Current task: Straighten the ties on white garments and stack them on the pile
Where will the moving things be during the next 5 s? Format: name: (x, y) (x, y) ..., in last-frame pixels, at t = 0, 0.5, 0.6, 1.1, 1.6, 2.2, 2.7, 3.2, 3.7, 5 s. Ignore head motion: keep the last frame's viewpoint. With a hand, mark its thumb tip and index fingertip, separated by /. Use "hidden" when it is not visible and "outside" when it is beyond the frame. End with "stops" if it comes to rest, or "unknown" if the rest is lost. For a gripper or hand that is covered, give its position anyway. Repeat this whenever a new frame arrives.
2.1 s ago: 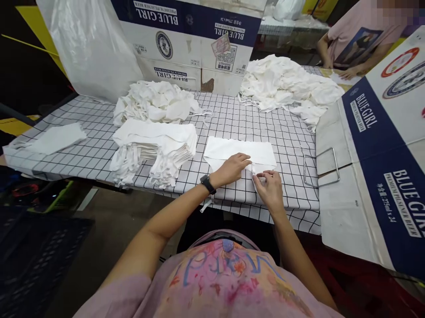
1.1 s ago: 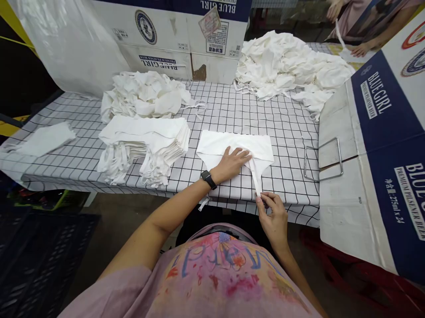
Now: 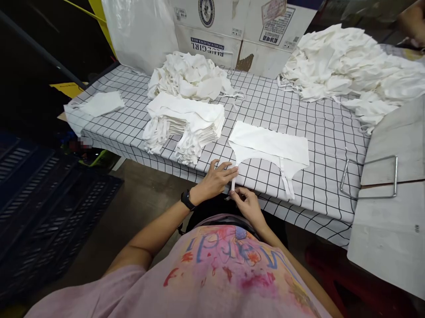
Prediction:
left hand: (222, 179)/(238, 174) (222, 178)/(240, 173) (222, 178)/(240, 174) (222, 179)/(240, 174) (221, 178)/(239, 173) (223, 178)/(239, 173) (246, 181)/(246, 188) (246, 154)/(249, 153) (249, 145)/(249, 148) (252, 142)/(250, 147)
right hand: (231, 190)/(230, 198) (235, 211)/(236, 214) (238, 210)/(240, 214) (242, 210)/(243, 213) (260, 214)/(255, 204) (256, 191)/(252, 187) (247, 170)/(248, 177) (257, 153)/(258, 156) (255, 146)/(254, 150) (256, 142)/(255, 146)

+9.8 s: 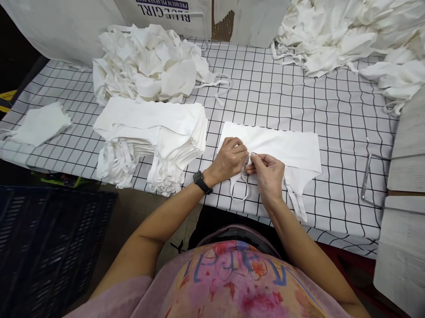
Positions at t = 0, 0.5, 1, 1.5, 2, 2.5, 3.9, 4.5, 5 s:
left hand: (245, 153)/(246, 161) (246, 152)/(246, 157) (247, 152)/(246, 156) (244, 152)/(245, 155) (242, 152)/(245, 159) (240, 152)/(245, 160) (249, 152)/(249, 134) (236, 149)/(244, 141) (230, 163)/(247, 162)
right hand: (251, 154)/(250, 159) (249, 155)/(249, 160) (247, 157)/(252, 163) (248, 157)/(251, 165) (250, 157)/(251, 166) (247, 158)/(247, 166) (309, 139)/(314, 141) (322, 143)/(323, 133) (265, 171)/(250, 162)

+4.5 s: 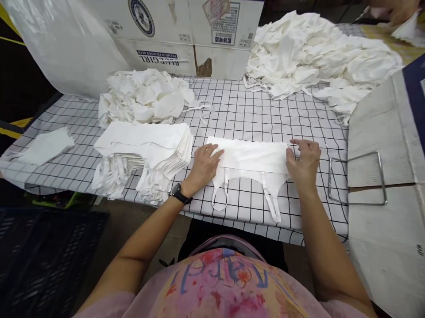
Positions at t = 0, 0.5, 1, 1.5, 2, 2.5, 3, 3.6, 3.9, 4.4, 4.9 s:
left hand: (217, 160)/(224, 152) (213, 172)/(228, 171) (210, 173)/(227, 172) (212, 171)/(226, 172) (243, 181)/(256, 180) (252, 182)/(265, 175) (254, 187)/(269, 179) (227, 202)/(216, 203) (221, 214)/(219, 215) (210, 180)/(211, 178) (208, 144)/(209, 133)
right hand: (288, 150)/(288, 143) (243, 177)/(229, 170) (277, 177)/(263, 171) (276, 185)/(259, 175) (273, 183)/(258, 174) (283, 181)/(270, 175) (280, 179)/(270, 174) (273, 205)/(275, 208) (274, 220)/(275, 221) (290, 181)/(292, 181) (283, 147)/(285, 149)

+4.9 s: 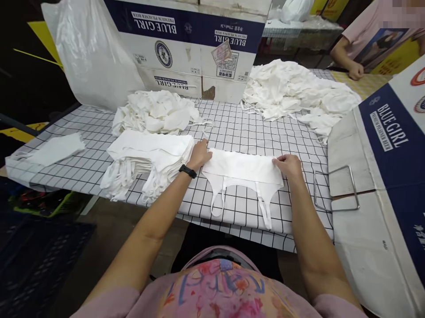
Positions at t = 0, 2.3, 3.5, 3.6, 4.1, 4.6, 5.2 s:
white strappy garment: (242, 169) (109, 168) (159, 149) (157, 149) (158, 148) (142, 146) (144, 148)
left hand: (209, 155)/(210, 145) (54, 140)/(49, 140) (129, 134)/(128, 129) (129, 135)/(128, 129) (128, 135)/(128, 128) (163, 139)/(168, 144) (164, 117)/(164, 117)
right hand: (275, 160)/(276, 162) (159, 149)/(171, 148) (188, 141)/(190, 140) (187, 141)/(190, 140) (187, 139)/(191, 142) (189, 161)/(187, 161) (175, 112)/(170, 106)

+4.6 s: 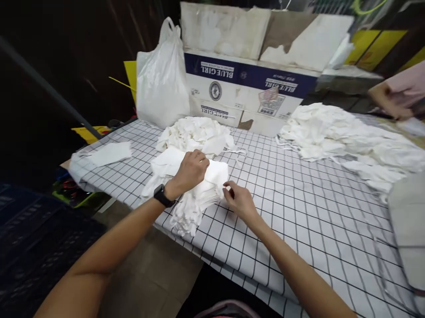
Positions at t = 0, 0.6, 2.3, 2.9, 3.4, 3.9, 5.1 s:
white strappy garment: hidden (211, 137) (414, 230) (421, 249) (354, 245) (358, 228) (322, 237)
left hand: (207, 163)/(209, 168) (208, 141)/(207, 140) (364, 172)/(342, 169) outside/(380, 227) (350, 200)/(323, 198) (376, 277)/(361, 254) (349, 247)/(319, 203)
right hand: (226, 190)/(224, 189) (218, 137)/(214, 131) unknown

